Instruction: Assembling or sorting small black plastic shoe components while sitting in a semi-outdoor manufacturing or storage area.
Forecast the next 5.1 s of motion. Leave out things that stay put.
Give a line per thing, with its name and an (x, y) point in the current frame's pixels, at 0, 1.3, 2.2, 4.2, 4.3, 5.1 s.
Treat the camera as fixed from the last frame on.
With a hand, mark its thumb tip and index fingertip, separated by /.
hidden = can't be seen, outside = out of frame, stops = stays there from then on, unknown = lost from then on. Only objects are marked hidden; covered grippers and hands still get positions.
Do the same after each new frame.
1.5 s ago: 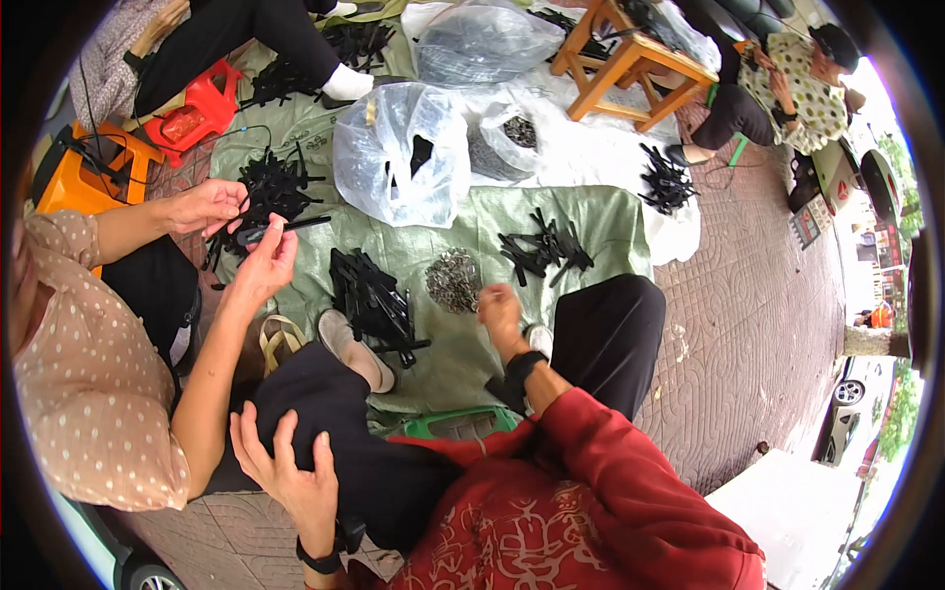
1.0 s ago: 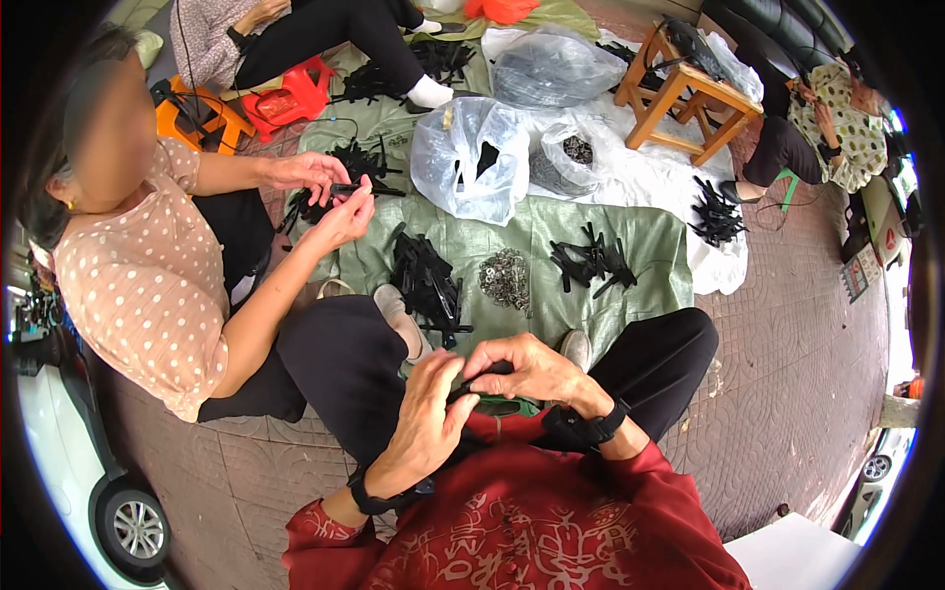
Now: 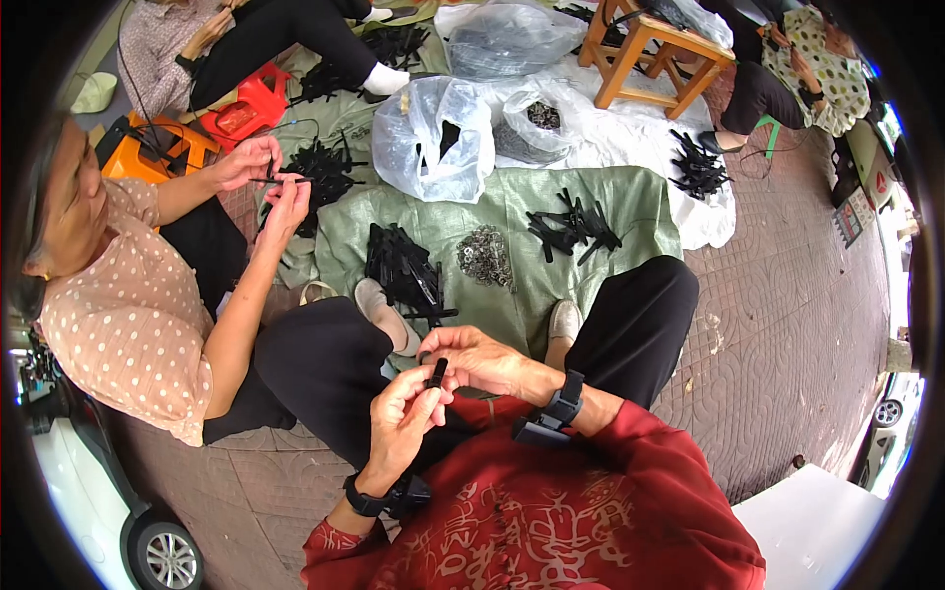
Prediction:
black strap: (439, 373) (410, 350) (413, 349) (421, 339) (424, 339) (423, 322)
left hand: (434, 390)/(437, 369) (409, 369)/(412, 355) (411, 337)/(420, 324) (416, 344)/(424, 334) (417, 344)/(425, 334) (421, 322)/(432, 315)
right hand: (433, 353)/(425, 356) (488, 281)/(493, 277) (442, 296)/(435, 286) (440, 296)/(440, 295) (441, 293)/(440, 292) (433, 283)/(430, 282)

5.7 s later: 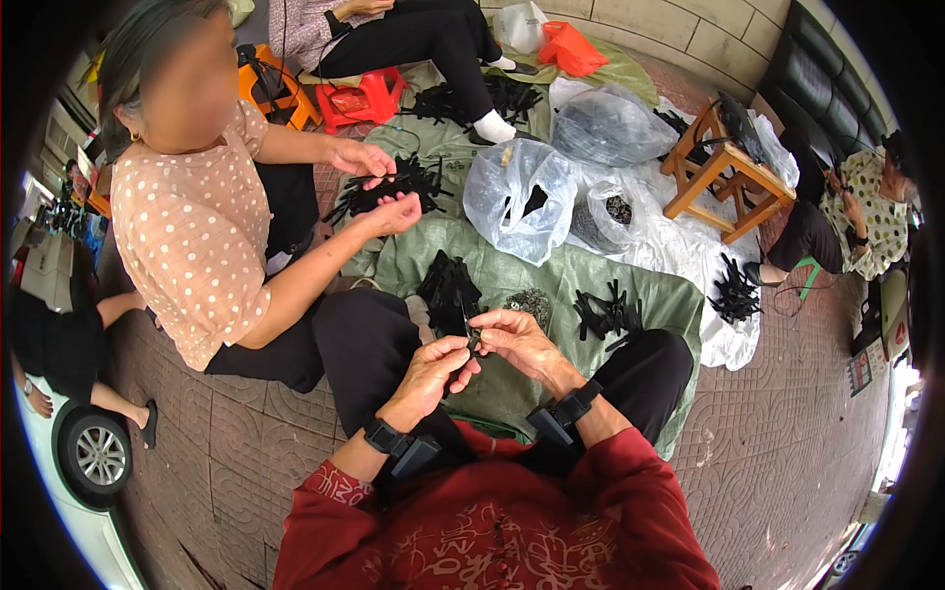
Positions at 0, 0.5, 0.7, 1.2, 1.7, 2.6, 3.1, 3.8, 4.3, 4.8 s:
black strap: (471, 344) (481, 350) (486, 357) (481, 353) (483, 347) (481, 342) (474, 351) (472, 344) (471, 337) (477, 336)
small metal buckle: (474, 338) (483, 345) (489, 351) (483, 349) (484, 348) (486, 345) (481, 353) (476, 342) stops
left hand: (464, 348)/(473, 349) (472, 354)/(476, 354) (472, 359)/(480, 360) (480, 362)/(482, 357) (477, 360)/(483, 352) (483, 351)/(491, 331) (478, 361)/(484, 344) (476, 351)/(477, 329) (466, 350)/(466, 331) (465, 344)/(466, 341)
right hand: (485, 332)/(476, 322) (495, 343)/(486, 333) (498, 354)/(486, 343) (491, 359)/(479, 346) (487, 361)/(477, 347) (499, 345)/(492, 340) (491, 352)/(487, 351) (488, 345)/(484, 339) (486, 341)/(487, 334) (484, 346)/(477, 328)

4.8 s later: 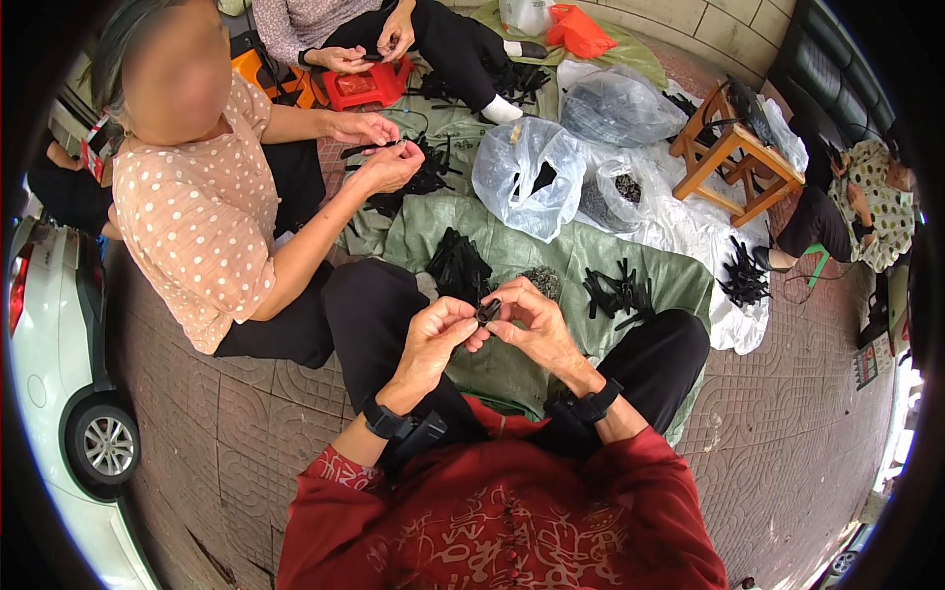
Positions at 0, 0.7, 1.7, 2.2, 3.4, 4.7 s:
black strap: (486, 313) (501, 319) (483, 336) (496, 341) (496, 348) (504, 360)
small metal buckle: (483, 314) (487, 319) (478, 337) (480, 344) (487, 348) (496, 362)
left hand: (473, 320)/(475, 317) (478, 323)/(467, 306) (472, 343)/(471, 343) (473, 343)/(472, 346) (484, 353)/(484, 353) (490, 362)/(490, 368)
right hand: (492, 322)/(486, 304) (496, 332)/(491, 311) (504, 338)/(492, 326) (489, 361)/(480, 336) (504, 351)/(497, 329) (508, 373)/(497, 354)

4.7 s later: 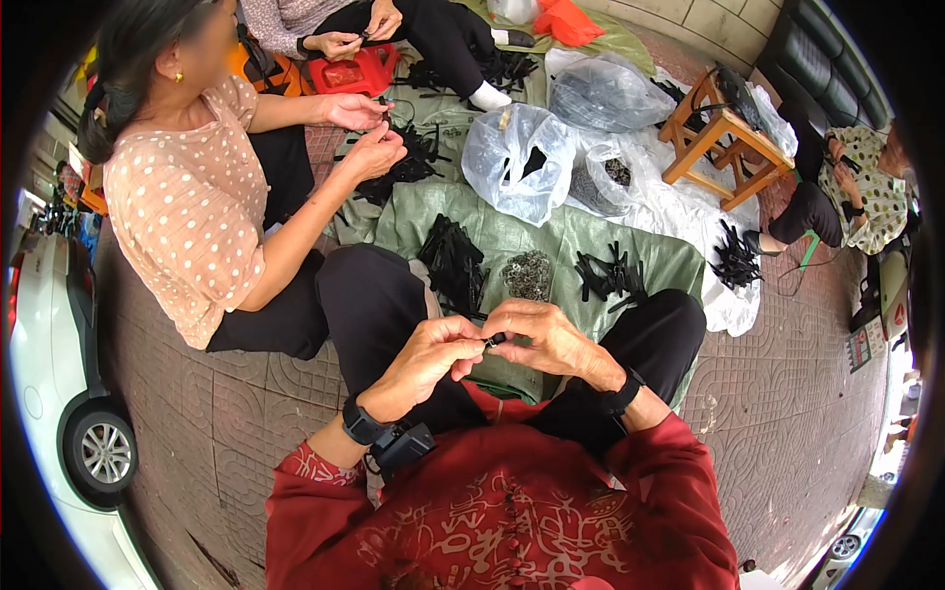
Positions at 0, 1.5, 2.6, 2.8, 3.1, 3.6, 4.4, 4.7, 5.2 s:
black strap: (495, 339) (538, 323) (467, 336) hidden hidden hidden hidden hidden hidden
left hand: (481, 342)/(481, 348) (517, 327)/(510, 327) (458, 337)/(463, 332) (459, 341)/(459, 342) (463, 344)/(462, 345) (457, 335)/(458, 332) (438, 323)/(446, 314) (436, 318)/(439, 322) (431, 322)/(433, 314)
right hand: (500, 353)/(488, 334) (528, 335)/(522, 315) (472, 350)/(472, 334) (472, 358)/(474, 341) (468, 358)/(472, 342) (470, 335)/(474, 321) (462, 343)/(468, 328) (455, 329)/(463, 315) (454, 291)/(465, 278)

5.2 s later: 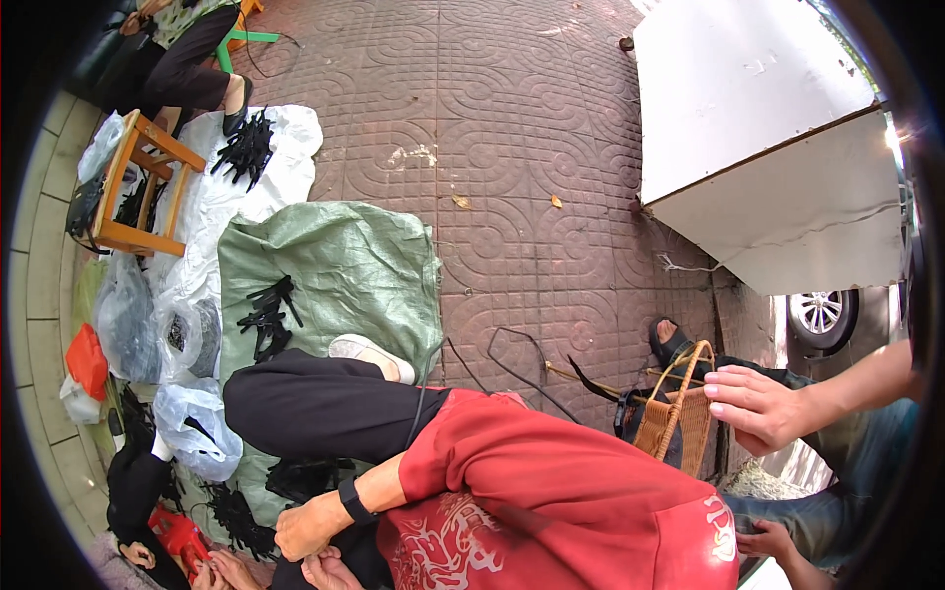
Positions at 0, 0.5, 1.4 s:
black strap: hidden (306, 554) (315, 491)
left hand: (323, 558)/(320, 548) (323, 558)/(322, 546) (337, 525)/(336, 522)
right hand: (295, 543)/(283, 535) (323, 549)/(309, 544) (312, 462)/(294, 470)

